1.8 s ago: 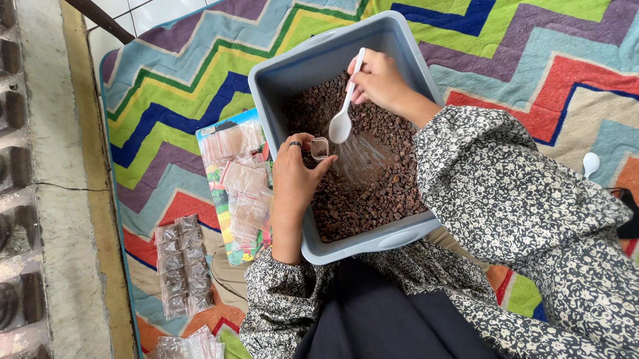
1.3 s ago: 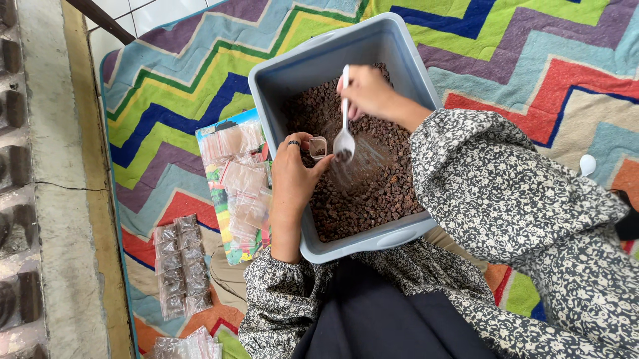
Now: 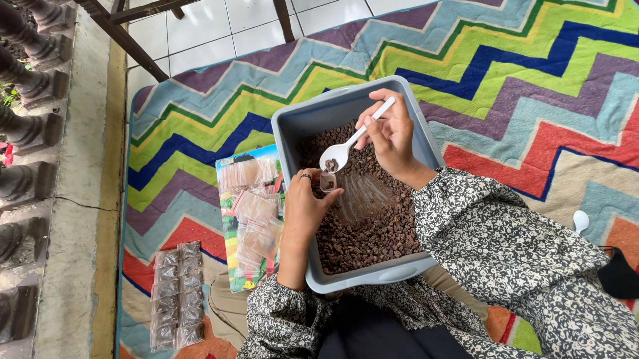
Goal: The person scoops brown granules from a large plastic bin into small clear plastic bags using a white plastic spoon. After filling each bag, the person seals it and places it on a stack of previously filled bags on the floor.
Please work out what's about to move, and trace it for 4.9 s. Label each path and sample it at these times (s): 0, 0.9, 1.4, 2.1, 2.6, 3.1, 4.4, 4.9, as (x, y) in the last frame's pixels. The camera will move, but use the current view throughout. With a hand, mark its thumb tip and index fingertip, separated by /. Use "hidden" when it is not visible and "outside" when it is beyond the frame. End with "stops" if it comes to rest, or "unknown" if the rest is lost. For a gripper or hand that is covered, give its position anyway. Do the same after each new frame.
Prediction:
white plastic spoon: (351, 141) (353, 139) (352, 138) (376, 177) (378, 188) stops
small clear zip bag: (326, 183) (328, 182) (327, 184) (328, 185) (326, 186) (325, 183) (326, 173) (324, 170)
left hand: (342, 191)/(319, 176) (341, 193)/(321, 176) (340, 194)/(321, 178) (340, 195)/(323, 180) (340, 196)/(322, 179) (339, 196)/(321, 178) (335, 184)/(325, 189) (323, 177)/(322, 185)
right hand: (369, 117)/(374, 96) (377, 118)/(383, 100) (376, 117)/(383, 98) (363, 155)/(353, 137) (323, 181)/(334, 180) (336, 186)/(332, 184) (337, 166)/(329, 157) (337, 167)/(329, 155)

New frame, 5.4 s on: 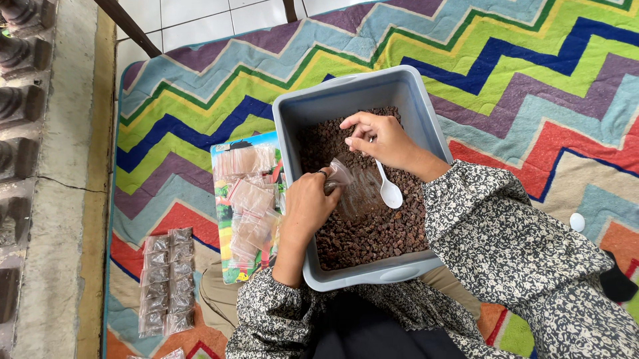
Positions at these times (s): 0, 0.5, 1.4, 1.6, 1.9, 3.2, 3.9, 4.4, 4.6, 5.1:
small clear zip bag: (338, 176) (336, 183) (337, 183) (336, 181) (330, 173) (338, 164) (330, 158) (330, 155) (331, 157) (329, 161)
left hand: (338, 189)/(328, 174) (336, 190)/(329, 187) (342, 192)/(329, 180) (344, 188)/(327, 176) (342, 183)/(322, 164) (335, 158)/(335, 158) (349, 168)/(343, 153) (324, 160)/(321, 158) (327, 157)/(325, 153) (318, 160)/(303, 137)
right hand: (348, 142)/(342, 128) (349, 147)/(341, 137) (351, 148)/(345, 142) (348, 149)/(345, 144) (338, 180)/(339, 179) (342, 156)/(341, 155) (344, 147)/(341, 152) (345, 164)/(344, 166) (347, 168)/(346, 171) (346, 162)/(347, 174)

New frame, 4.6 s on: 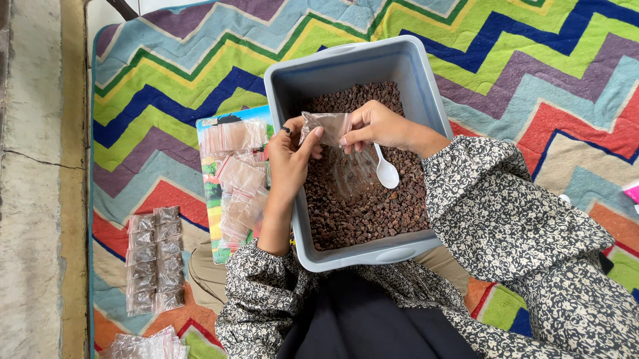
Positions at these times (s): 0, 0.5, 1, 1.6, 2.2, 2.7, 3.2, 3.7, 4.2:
small clear zip bag: (326, 128) (322, 132) (335, 128) (323, 124) (245, 116) (53, 259) (134, 296) (170, 287) (173, 292)
left hand: (320, 128)/(318, 124) (311, 132)/(295, 106) (344, 141)/(342, 139) (322, 121)/(334, 137) (224, 138)/(238, 134) (45, 289)/(35, 280) (127, 308)/(112, 319) (164, 297)/(147, 307) (87, 286)/(84, 285)
right hand: (341, 141)/(340, 144) (340, 135)/(341, 148) (342, 111)/(340, 118) (335, 130)/(336, 138) (270, 119)/(265, 116) (65, 251)/(73, 246) (134, 285)/(136, 286) (177, 273)/(177, 274) (73, 278)/(83, 280)

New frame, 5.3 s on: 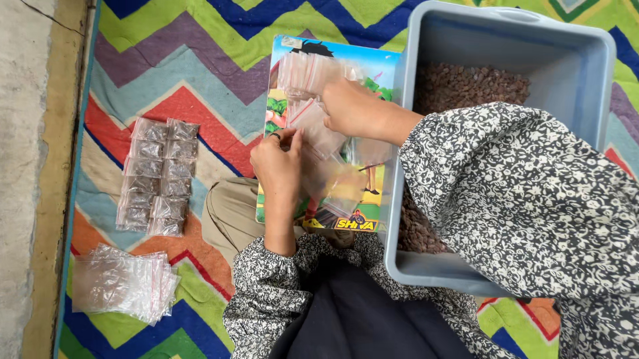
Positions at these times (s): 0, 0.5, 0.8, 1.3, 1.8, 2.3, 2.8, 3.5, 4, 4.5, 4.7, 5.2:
white plastic spoon: (484, 170) (484, 170) (484, 170) (484, 170) (484, 170) (484, 170) (485, 165) (518, 110) (488, 167) (505, 135) (539, 109) (565, 116)
small clear zip bag: hidden (336, 137) (433, 165) (503, 176) (491, 145) (487, 147) (478, 147) (473, 146) (474, 147) (472, 144) (471, 145) (467, 147)
left hand: (300, 133)/(296, 133) (296, 136)/(296, 136) (408, 156)/(403, 153) (507, 153)/(501, 156) (501, 169)/(501, 111) (486, 164)/(499, 119) (476, 161)/(491, 126) (474, 161)/(477, 129) (475, 164)/(481, 127) (470, 159)/(478, 124) (473, 161)/(476, 123) (471, 165)/(470, 124)
right hand: (327, 124)/(336, 117) (330, 127)/(332, 126) (454, 167)/(449, 164) (528, 159)/(522, 155) (502, 138)/(502, 132) (501, 142)/(499, 137) (504, 120)/(514, 134) (551, 86)/(565, 80) (488, 146)/(487, 149) (542, 98)/(538, 94) (607, 76)/(608, 59) outside

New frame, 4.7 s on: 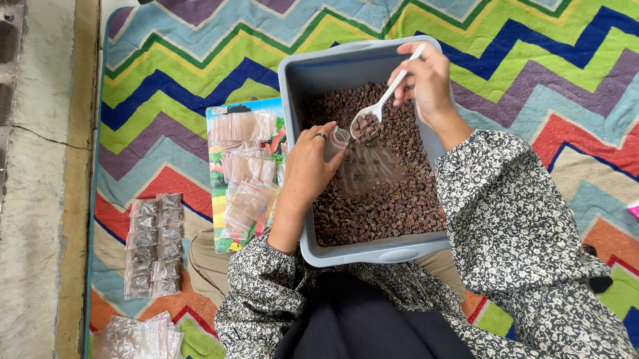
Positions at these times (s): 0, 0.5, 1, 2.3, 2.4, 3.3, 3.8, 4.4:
white plastic spoon: (382, 101) (382, 100) (381, 101) (384, 100) (386, 97) (379, 167) (382, 134) (380, 100)
right hand: (403, 64)/(398, 54) (408, 63)/(405, 45) (404, 66)/(403, 45) (411, 69)/(411, 51) (416, 67)/(417, 49) (370, 140)/(367, 143) (382, 101)/(375, 98) (407, 65)/(406, 49)

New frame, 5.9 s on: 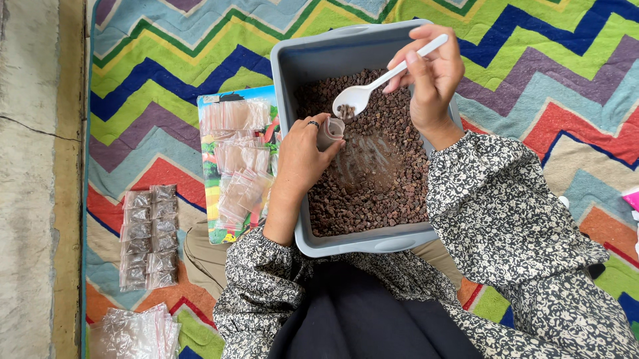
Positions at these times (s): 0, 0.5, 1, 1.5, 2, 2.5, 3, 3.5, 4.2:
white plastic spoon: (379, 82) (389, 78) (374, 88) (386, 164) (382, 81) (346, 166) (369, 119) (382, 80) (375, 84)
right hand: (410, 50)/(414, 39) (426, 56)/(429, 49) (387, 66)/(383, 64) (371, 139)/(366, 143) (405, 45)/(404, 37) (344, 143)/(333, 144) (371, 82)/(365, 84) (411, 45)/(412, 29) (398, 50)/(399, 35)

